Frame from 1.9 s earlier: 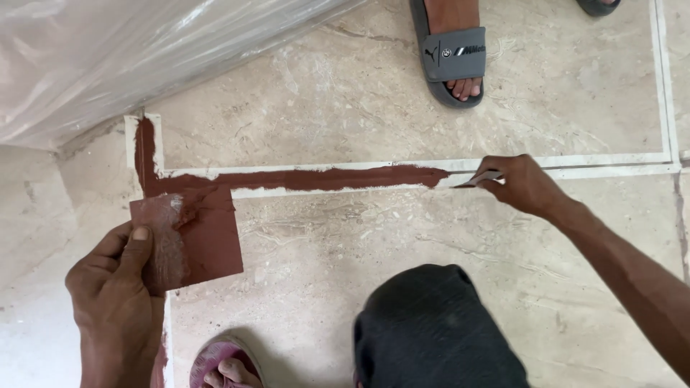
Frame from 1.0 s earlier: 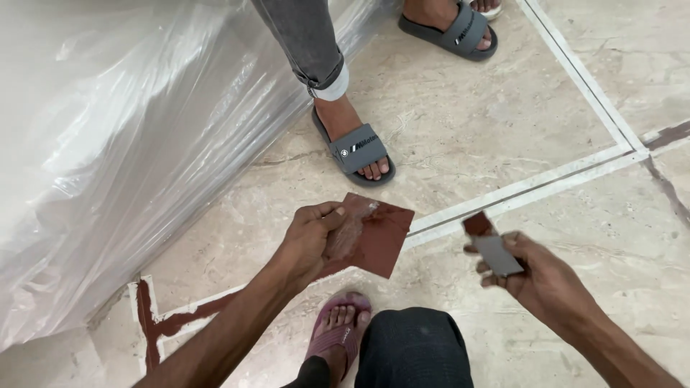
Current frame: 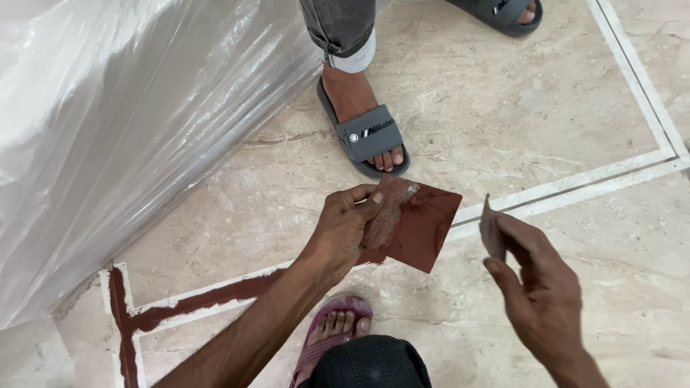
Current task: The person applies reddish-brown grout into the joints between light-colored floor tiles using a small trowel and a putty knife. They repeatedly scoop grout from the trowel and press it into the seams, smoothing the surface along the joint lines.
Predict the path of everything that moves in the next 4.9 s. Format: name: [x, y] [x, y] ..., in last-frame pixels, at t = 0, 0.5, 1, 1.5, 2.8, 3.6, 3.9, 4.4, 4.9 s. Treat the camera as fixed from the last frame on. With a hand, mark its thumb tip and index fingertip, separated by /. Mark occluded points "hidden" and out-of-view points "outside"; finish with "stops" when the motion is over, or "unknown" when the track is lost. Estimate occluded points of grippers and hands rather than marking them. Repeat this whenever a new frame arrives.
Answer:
grout-covered square metal plate: [412, 223] [410, 224] [429, 227] [420, 208] [321, 216] [322, 217] stops
small gray putty knife: [492, 231] [504, 257] [460, 237] [462, 269] [388, 251] [415, 249] [412, 248] [443, 246] [427, 242]
left hand: [381, 192]/[397, 196] [387, 197]/[392, 193] [416, 202]/[420, 194] [392, 183]/[393, 171] [290, 199]/[301, 199] [295, 198]/[304, 197] [295, 199]/[306, 198] [298, 197]/[309, 198] [300, 200]/[311, 199]
right hand: [477, 264]/[482, 229] [493, 277]/[496, 238] [460, 264]/[453, 225] [463, 285]/[455, 256] [379, 264]/[388, 242] [408, 259]/[416, 239] [404, 259]/[414, 238] [441, 254]/[443, 238] [425, 256]/[429, 238]

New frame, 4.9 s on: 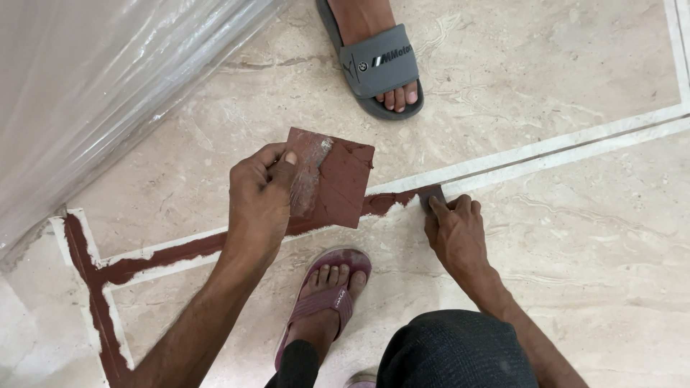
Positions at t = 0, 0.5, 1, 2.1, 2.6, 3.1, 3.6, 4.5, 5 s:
grout-covered square metal plate: [327, 178] [328, 183] [370, 208] [369, 185] [369, 184] [370, 174] [398, 147] [321, 164] [307, 169]
small gray putty knife: [433, 203] [447, 211] [411, 205] [398, 184] [415, 186] [400, 194] [425, 201] [495, 195] [442, 210]
left hand: [294, 155]/[307, 155] [292, 162]/[305, 158] [336, 187]/[351, 187] [349, 166]/[362, 164] [348, 167]/[361, 160] [350, 168]/[364, 147] [379, 173]/[384, 136] [293, 168]/[302, 145] [277, 165]/[285, 154]
right hand: [431, 217]/[435, 199] [458, 205]/[441, 201] [410, 237]/[407, 201] [402, 227]/[385, 182] [407, 219]/[404, 172] [405, 216]/[408, 199] [439, 177]/[416, 185] [516, 194]/[491, 177] [435, 223]/[441, 203]

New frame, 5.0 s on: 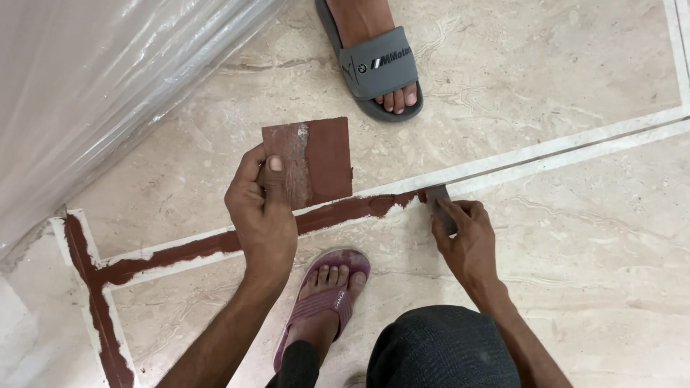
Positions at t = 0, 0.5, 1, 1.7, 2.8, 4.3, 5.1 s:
grout-covered square metal plate: [308, 163] [312, 167] [316, 169] [307, 167] [300, 167] [368, 196] [403, 185]
small gray putty knife: [442, 207] [421, 203] [455, 206] [404, 198] [383, 204] [421, 204] [454, 172]
left hand: [278, 158]/[286, 147] [282, 159]/[291, 152] [286, 162]/[296, 153] [276, 159]/[288, 151] [267, 161]/[276, 152] [337, 175]/[351, 174] [371, 162]/[387, 162]
right hand: [435, 220]/[442, 199] [413, 217]/[421, 196] [459, 218]/[450, 200] [415, 210]/[403, 201] [399, 219]/[384, 206] [431, 231]/[415, 196] [445, 207]/[453, 171]

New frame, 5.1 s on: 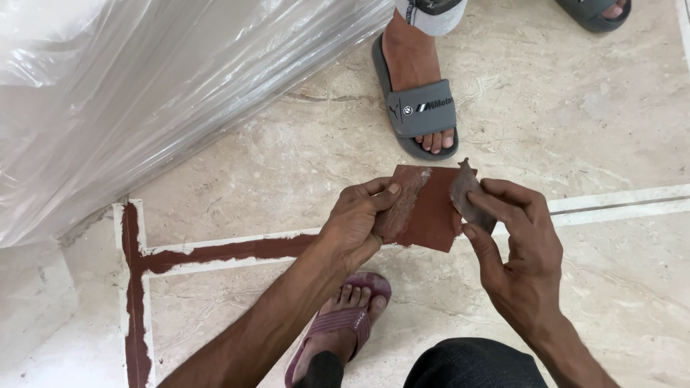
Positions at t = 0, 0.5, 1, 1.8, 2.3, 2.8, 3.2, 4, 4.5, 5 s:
grout-covered square metal plate: [423, 207] [366, 177] [369, 187] [359, 193] [348, 198] [354, 199] [352, 199] [342, 197] [329, 198] [333, 197]
small gray putty knife: [471, 198] [445, 235] [407, 223] [455, 232] [392, 244] [411, 236] [435, 220] [398, 254] [383, 258] [376, 237]
left hand: [395, 184]/[409, 185] [335, 156]/[350, 151] [338, 166]/[349, 166] [332, 171]/[343, 170] [319, 179]/[330, 177] [325, 180]/[336, 178] [328, 184]/[337, 181] [315, 181]/[325, 180] [302, 183]/[311, 180] [308, 180]/[316, 177]
right hand: [461, 229]/[470, 197] [450, 254]/[442, 228] [418, 240]/[407, 230] [454, 245]/[452, 222] [380, 256]/[394, 233] [421, 252]/[409, 233] [435, 241]/[427, 208] [389, 264]/[402, 239] [376, 266]/[386, 248] [389, 255]/[371, 236]

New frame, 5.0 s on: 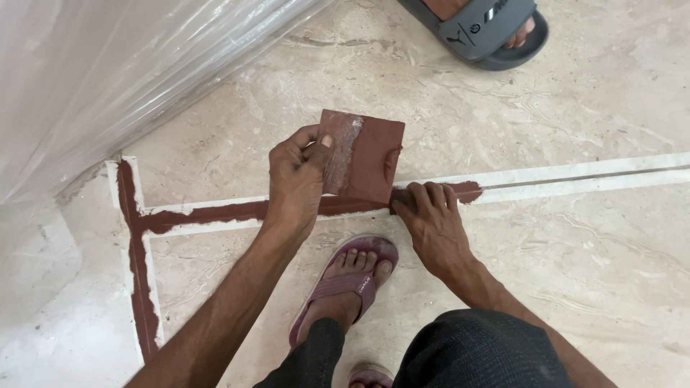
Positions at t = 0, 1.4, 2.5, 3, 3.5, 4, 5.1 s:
grout-covered square metal plate: [359, 156] [518, 149] [436, 153] stops
small gray putty knife: [402, 200] [558, 184] [509, 189] [505, 195] [534, 181] [522, 183] [556, 174]
left hand: [331, 137]/[340, 134] [503, 125]/[507, 123] [414, 130]/[424, 131] [413, 131]/[424, 126] [419, 131]/[429, 128] [422, 130]/[431, 124] [414, 134]/[426, 129]
right hand: [417, 219]/[398, 200] [553, 214]/[551, 181] [500, 202]/[510, 180] [511, 204]/[499, 194] [525, 191]/[537, 173] [535, 202]/[527, 194] [567, 183]/[551, 173]

